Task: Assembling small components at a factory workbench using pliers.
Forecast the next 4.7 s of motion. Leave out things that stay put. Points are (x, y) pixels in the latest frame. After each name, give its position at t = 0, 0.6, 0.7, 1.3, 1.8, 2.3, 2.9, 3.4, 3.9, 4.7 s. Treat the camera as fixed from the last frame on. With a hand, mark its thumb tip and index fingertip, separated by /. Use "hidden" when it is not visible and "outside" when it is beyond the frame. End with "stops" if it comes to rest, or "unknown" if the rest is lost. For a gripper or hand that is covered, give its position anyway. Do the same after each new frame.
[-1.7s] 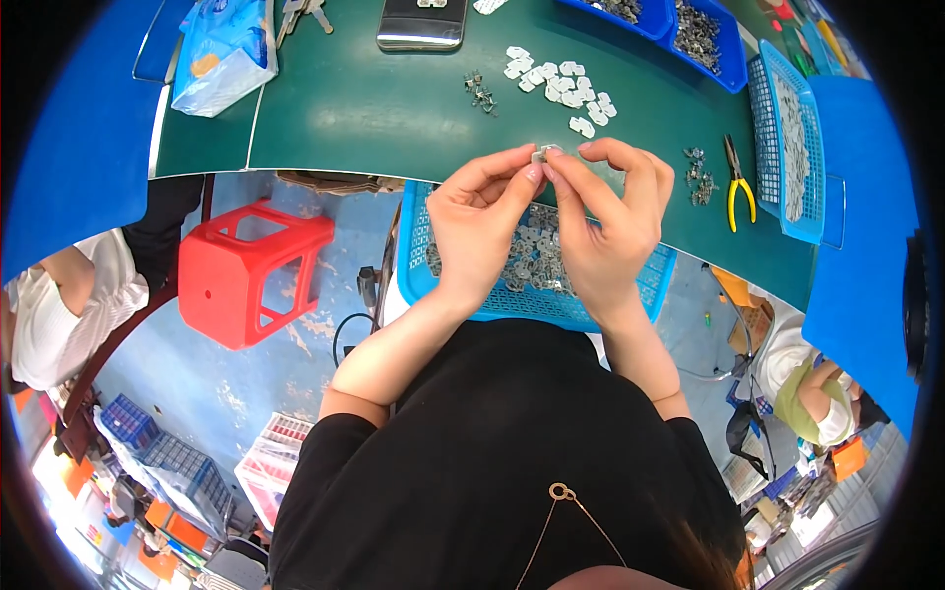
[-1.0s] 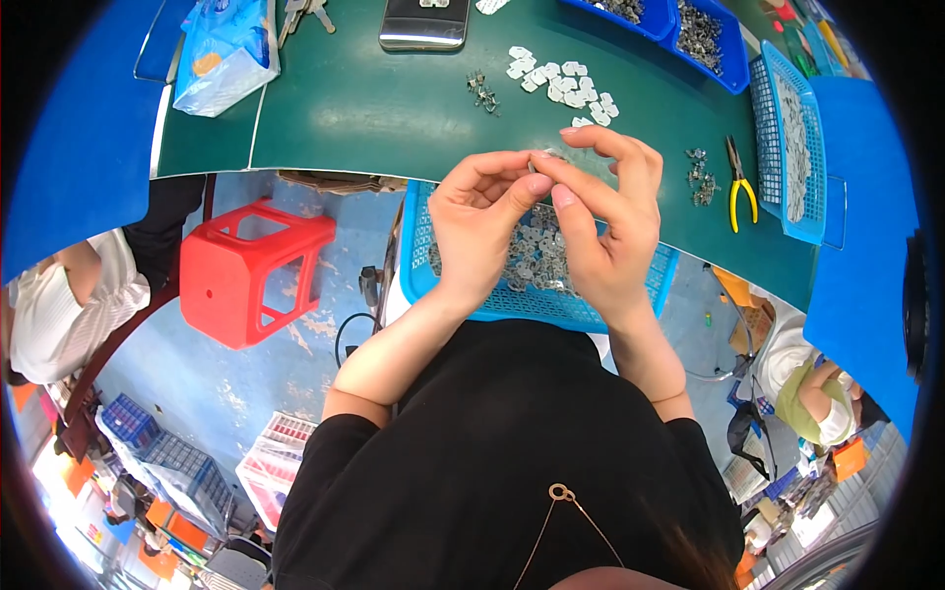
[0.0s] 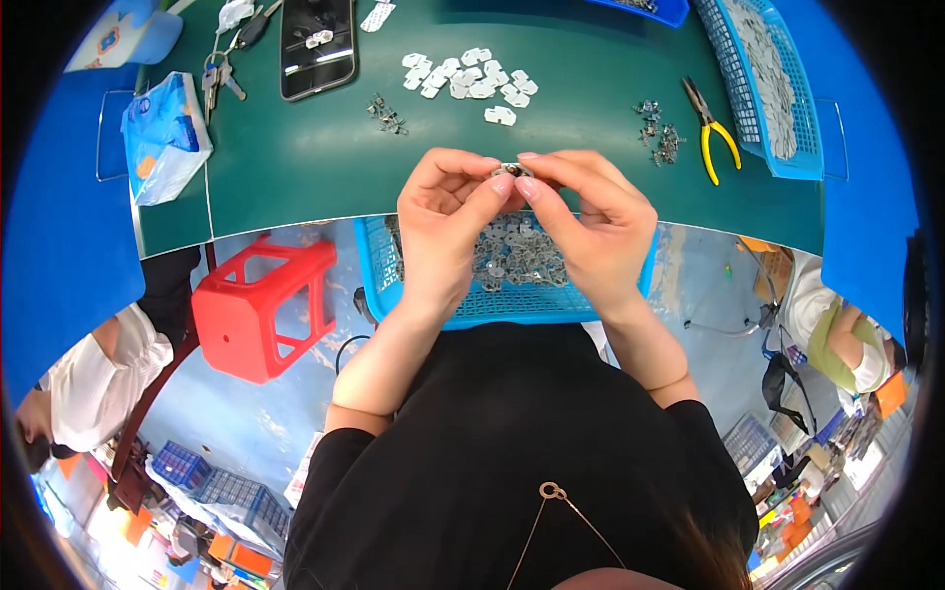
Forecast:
yellow-handled pliers: (709, 125) (709, 125) (709, 125) (709, 125) (709, 123) (706, 210) (627, 272) (630, 280) (636, 282) (626, 281)
small white plate with metal clips: (511, 170) (523, 177) (521, 176) (528, 193) (498, 191) (498, 221) (509, 262) (513, 271) (514, 278) (519, 270)
left hand: (500, 180)/(489, 161) (514, 190)/(506, 168) (513, 187)/(503, 168) (508, 199)/(494, 189) (483, 196)/(458, 191) (490, 234)/(460, 227) (507, 270)/(479, 271) (504, 277)/(481, 281) (511, 295)/(485, 281) (513, 290)/(490, 273)
right hand: (531, 190)/(524, 160) (541, 193)/(539, 162) (538, 200)/(536, 166) (537, 217)/(537, 182) (701, 141)/(725, 122) (712, 202)/(731, 168) (651, 280)/(650, 238) (653, 288)/(641, 242) (658, 298)/(647, 251) (658, 285)/(638, 241)

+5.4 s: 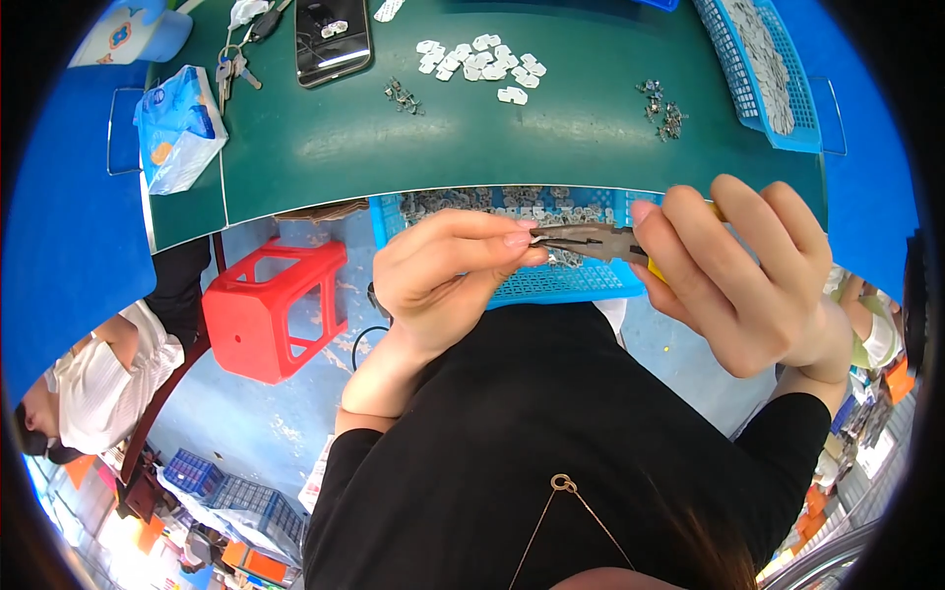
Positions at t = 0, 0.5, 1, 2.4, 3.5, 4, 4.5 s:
yellow-handled pliers: (635, 245) (647, 227) (713, 120) stops
small white plate: (512, 96) (512, 96) (512, 96) (401, 156) (523, 116) (543, 134) (545, 143)
small metal clip: hidden hidden hidden (439, 122) (520, 129) (532, 146) (527, 152)
left hand: (534, 258)/(520, 243) (532, 247)/(520, 236) (541, 193)/(529, 177) (404, 170)/(396, 154) (514, 150)/(514, 118) (525, 160)/(522, 134) (525, 163)/(519, 135)
right hand: (668, 245)/(655, 209) (668, 245)/(653, 195) (703, 124)/(714, 115) (448, 121)/(457, 111) (524, 129)/(514, 129) (565, 148)/(538, 145) (648, 92)/(650, 83)

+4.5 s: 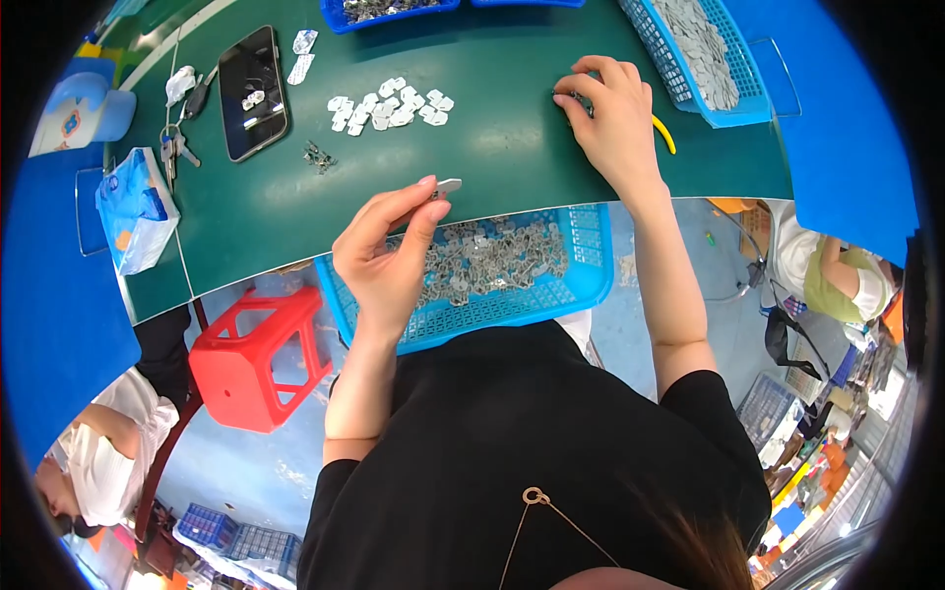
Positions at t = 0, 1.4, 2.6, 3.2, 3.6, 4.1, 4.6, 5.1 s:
small white plate: (447, 186) (425, 196) (433, 193) (437, 201) (438, 203) (434, 204) (434, 218) (415, 230)
small metal clip: (439, 195) (419, 201) (434, 200) (437, 206) (441, 209) (442, 208) hidden hidden
small metal clip: hidden (521, 116) (449, 190) (458, 185) (458, 198) (454, 206) (449, 224) (436, 231)
left hand: (439, 205)/(427, 180) (424, 210)/(412, 184) (439, 214)/(422, 190) (440, 219)/(425, 193) (443, 221)/(430, 194) (442, 223)/(424, 199) (431, 232)/(414, 217) (421, 239)/(399, 230)
right hand: (567, 98)/(568, 88) (530, 131)/(532, 101) (456, 199)/(454, 182) (467, 197)/(461, 182) (470, 206)/(462, 189) (464, 216)/(455, 197) (495, 208)/(494, 175) (647, 129)/(653, 103)

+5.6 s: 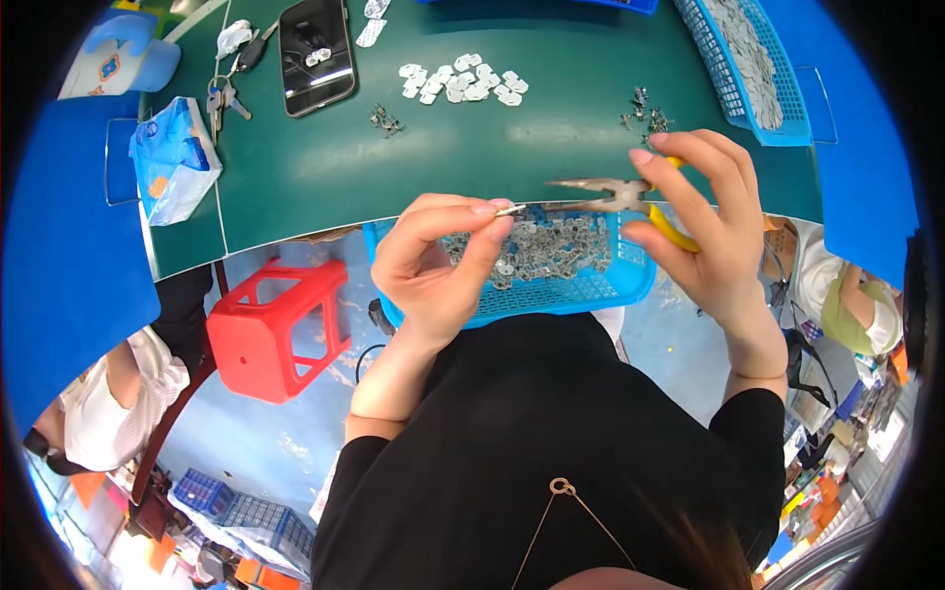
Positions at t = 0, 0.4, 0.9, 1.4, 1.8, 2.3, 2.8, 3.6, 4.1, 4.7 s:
yellow-handled pliers: (644, 196) (620, 214) (620, 216) (624, 224) (627, 229) (640, 225) (622, 233) (609, 247) (619, 248) (619, 257)
small white plate: (509, 211) (502, 213) (510, 217) (516, 225) (519, 230) (518, 230) (516, 232) (508, 241) stops
left hand: (502, 223)/(484, 213) (497, 225)/(481, 216) (503, 228)/(488, 219) (501, 233)/(491, 230) (509, 237)/(497, 228) (510, 251)/(488, 233) (516, 252)/(495, 234) (507, 247)/(498, 241) (506, 250)/(493, 245) (512, 253)/(495, 245)
right hand: (637, 222)/(651, 153) (631, 228)/(621, 178) (636, 227)/(622, 181) (637, 234)/(628, 190) (643, 245)/(633, 201) (644, 246)/(644, 198) (642, 242)/(624, 197) (624, 242)/(630, 208) (631, 253)/(632, 208) (633, 261)/(634, 215)

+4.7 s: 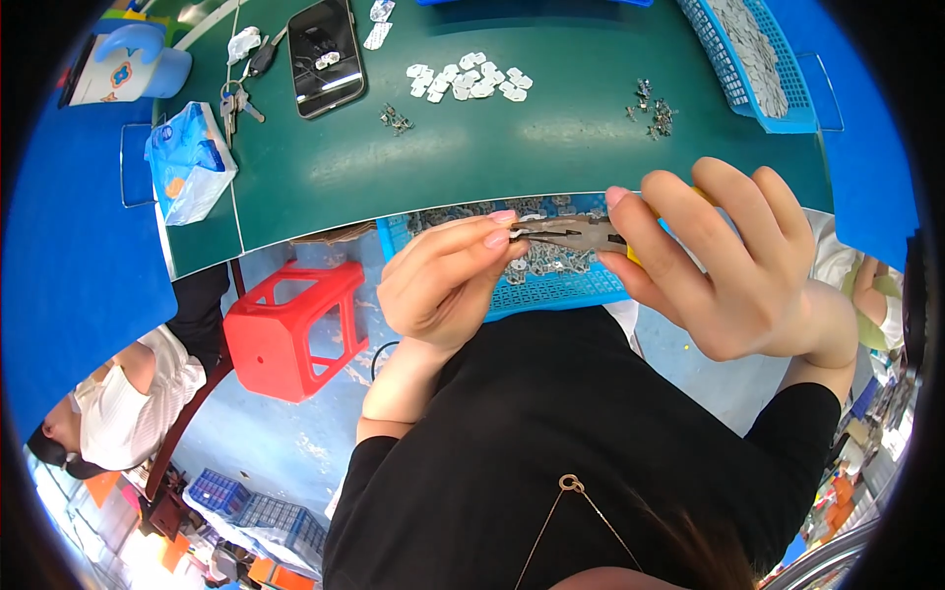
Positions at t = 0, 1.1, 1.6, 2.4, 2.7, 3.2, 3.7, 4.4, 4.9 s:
yellow-handled pliers: (620, 236) (620, 233) (704, 132) (710, 103) stops
small white plate: (515, 235) (518, 235) (494, 219) hidden hidden hidden hidden hidden hidden
small white plate: hidden hidden hidden (452, 72) (436, 45) (338, 164) (365, 171) (388, 156) (414, 151)
left hand: (520, 241)/(502, 233) (520, 242)/(509, 232) (486, 236)/(463, 219) (450, 88)/(442, 77) (428, 59)/(420, 56) (334, 171)/(332, 147) (368, 180)/(359, 153) (384, 163)/(375, 150) (408, 157)/(398, 142)
right hand: (637, 243)/(634, 196) (636, 241)/(636, 199) (694, 161)/(697, 114) (702, 108)/(715, 95) (706, 111)/(716, 97) (433, 138)/(427, 122) (434, 135)/(430, 122) (457, 115)/(452, 107) (455, 110)/(448, 98)

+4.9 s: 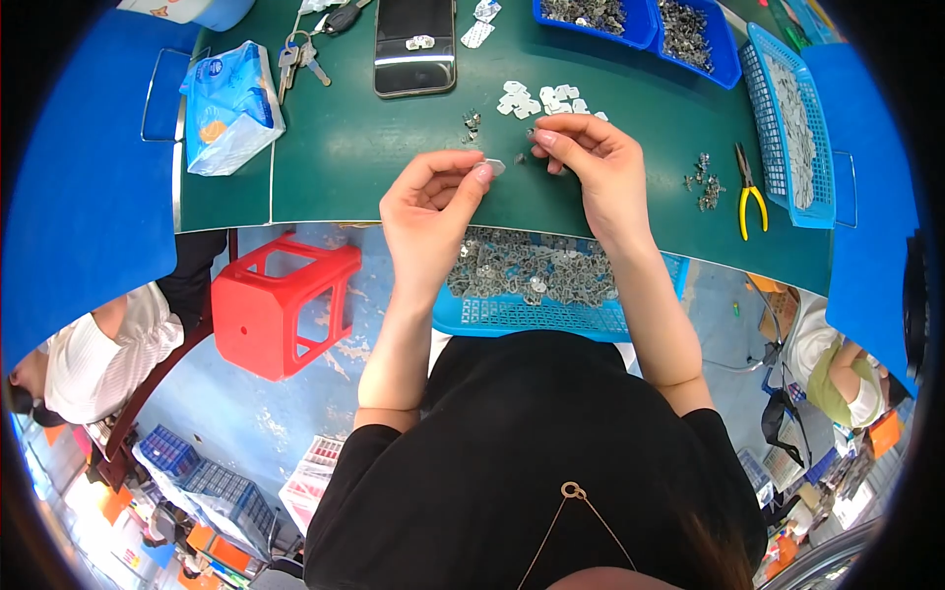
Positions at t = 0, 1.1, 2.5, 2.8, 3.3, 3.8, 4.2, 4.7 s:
small white plate: (492, 167) (531, 153) (536, 174) (569, 188) (582, 194) (600, 198) (599, 193) (596, 203)
small metal clip: (532, 134) (525, 165) (522, 179) (557, 191) (570, 200) (589, 203) stops
small metal clip: hidden hidden (686, 181) (673, 184) (670, 184) (606, 202) stops
left hand: (485, 172)/(477, 153) (513, 183)/(512, 157) (518, 183)/(511, 165) (554, 198)/(547, 175) (567, 209)/(560, 183) (584, 218)/(580, 198) (587, 217)/(584, 202) (584, 219)/(579, 208)
right hand: (541, 138)/(536, 123) (538, 177)/(540, 164) (693, 193)/(701, 183) (677, 197)/(685, 182) (672, 197)/(675, 185) (615, 215)/(619, 193) (613, 208)/(615, 189) (610, 212)/(610, 192)

